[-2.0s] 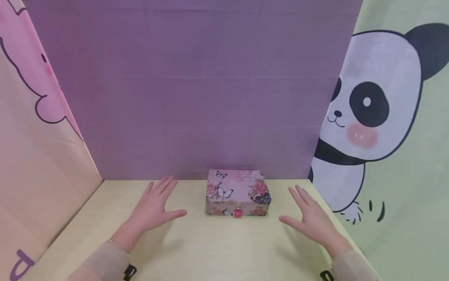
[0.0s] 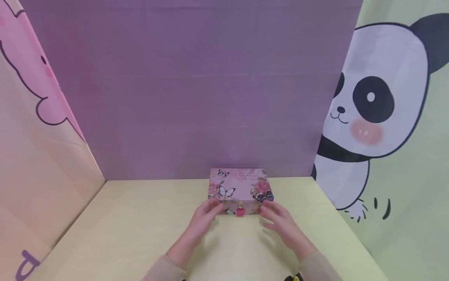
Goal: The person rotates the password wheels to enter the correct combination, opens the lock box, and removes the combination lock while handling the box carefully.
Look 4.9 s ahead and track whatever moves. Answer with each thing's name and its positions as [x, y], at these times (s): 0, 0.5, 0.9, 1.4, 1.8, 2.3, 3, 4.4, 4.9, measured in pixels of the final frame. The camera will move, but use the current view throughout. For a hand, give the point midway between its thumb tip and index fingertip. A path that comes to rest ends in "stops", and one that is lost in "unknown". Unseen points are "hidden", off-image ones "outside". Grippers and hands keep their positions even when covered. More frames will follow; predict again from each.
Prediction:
left hand: [221, 202] [226, 205] [229, 209] [233, 212] [236, 213] [238, 214] [240, 215] [241, 220] [241, 220]
right hand: [264, 205] [258, 207] [253, 211] [248, 213] stops

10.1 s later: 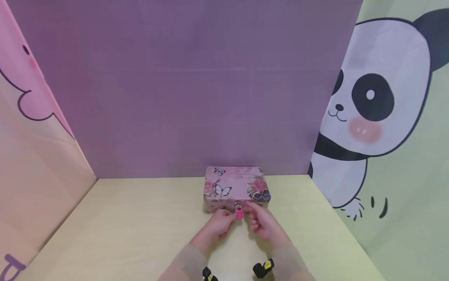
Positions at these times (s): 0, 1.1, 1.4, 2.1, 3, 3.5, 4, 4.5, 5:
right hand: [245, 206] [239, 215] [238, 216] [238, 216] [238, 216] [238, 215] [245, 211] [242, 213] [237, 215]

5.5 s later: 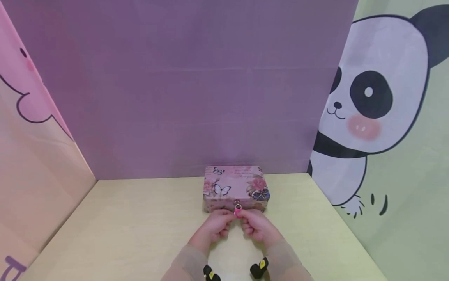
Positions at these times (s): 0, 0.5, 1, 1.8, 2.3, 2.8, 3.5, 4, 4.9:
right hand: [236, 215] [236, 215] [236, 215] [237, 215] [250, 214] [243, 214] [237, 215] stops

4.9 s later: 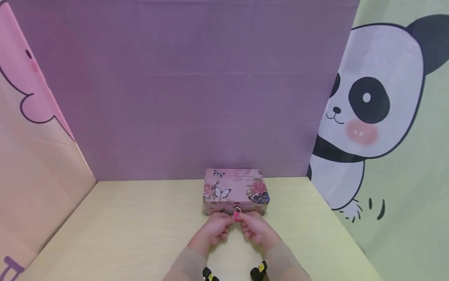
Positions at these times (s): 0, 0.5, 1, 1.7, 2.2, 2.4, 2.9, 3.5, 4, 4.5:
right hand: [235, 218] [235, 218] [238, 217] [245, 216] [239, 216] [237, 217] [236, 218] [237, 218] [236, 217] [243, 215]

